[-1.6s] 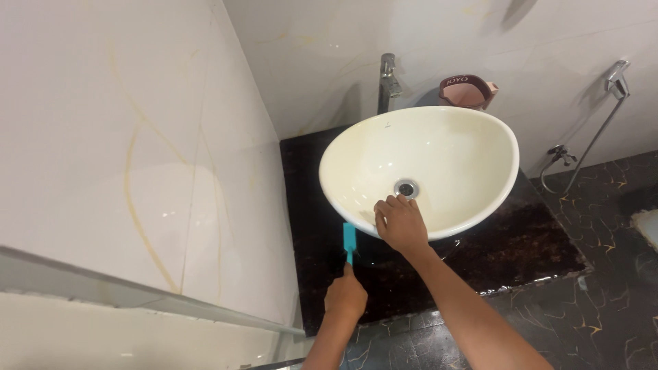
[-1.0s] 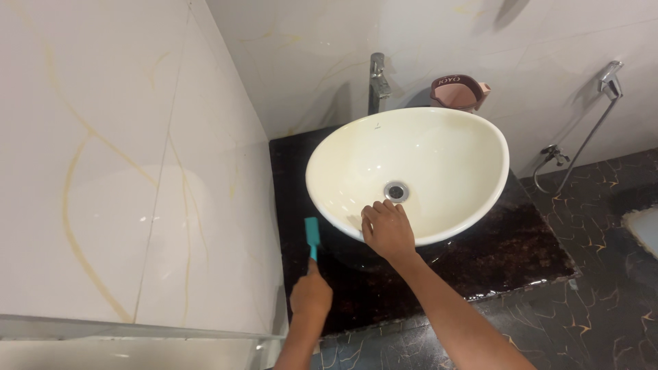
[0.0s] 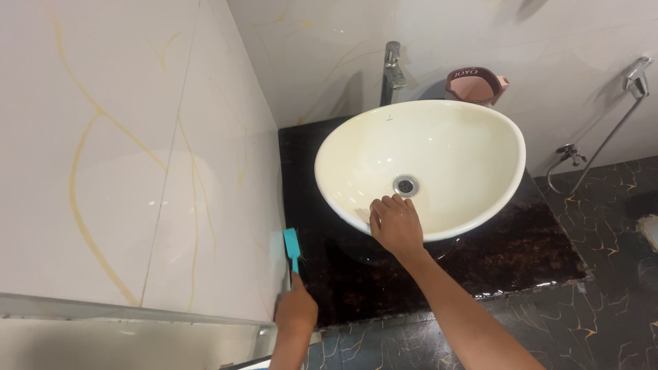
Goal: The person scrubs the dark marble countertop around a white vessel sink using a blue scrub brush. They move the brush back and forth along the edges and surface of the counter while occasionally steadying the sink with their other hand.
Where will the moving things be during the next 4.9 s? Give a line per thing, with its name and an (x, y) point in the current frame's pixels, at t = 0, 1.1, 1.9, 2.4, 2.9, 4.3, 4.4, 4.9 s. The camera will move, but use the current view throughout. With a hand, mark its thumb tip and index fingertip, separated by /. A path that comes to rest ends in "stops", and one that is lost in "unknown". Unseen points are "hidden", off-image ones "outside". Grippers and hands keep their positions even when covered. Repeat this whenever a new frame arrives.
blue scrub brush: (294, 254) (314, 213) (313, 196) (293, 181) (322, 215) (336, 230) (338, 230) (296, 238)
left hand: (302, 299)/(289, 271) (317, 250)/(308, 230) (315, 227)/(308, 214) (305, 212)/(297, 207) (321, 230)/(317, 220) (345, 273)/(334, 259) (346, 272)/(336, 259) (311, 277)/(300, 265)

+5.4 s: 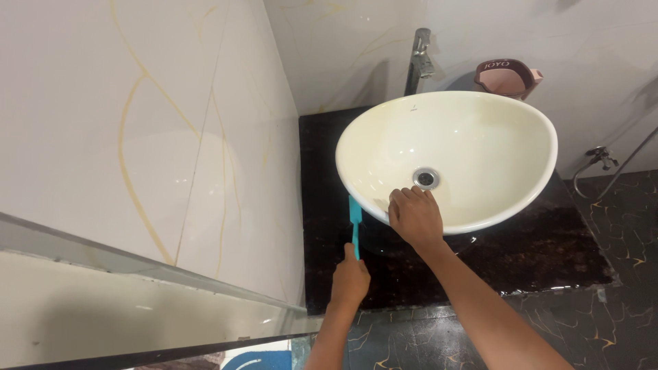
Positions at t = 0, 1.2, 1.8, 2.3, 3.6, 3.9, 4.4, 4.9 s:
blue scrub brush: (356, 221) (328, 231) (317, 241) (329, 252) (323, 253) (334, 234) (366, 233) (372, 240)
left hand: (359, 259)/(349, 247) (335, 271)/(324, 259) (321, 283)/(311, 266) (323, 298)/(315, 282) (322, 295)/(313, 278) (338, 270)/(328, 257) (369, 266)/(356, 248) (374, 286)/(363, 257)

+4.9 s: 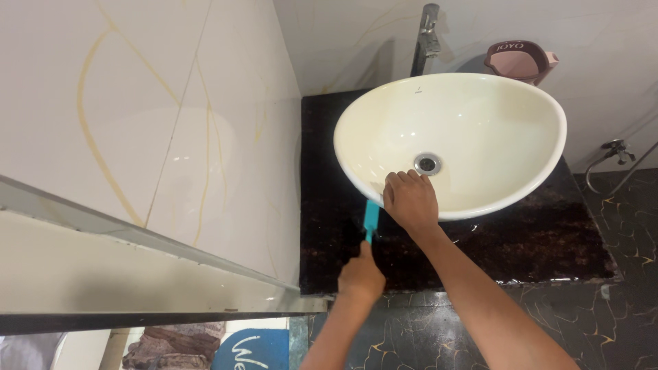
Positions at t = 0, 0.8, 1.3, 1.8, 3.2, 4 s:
blue scrub brush: (370, 225) (377, 231) (317, 224) (304, 231) (306, 264) (305, 275)
left hand: (369, 271)/(360, 242) (380, 280)/(370, 253) (321, 264)/(308, 244) (308, 268)/(294, 246) (304, 314)/(293, 293) (299, 327)/(291, 304)

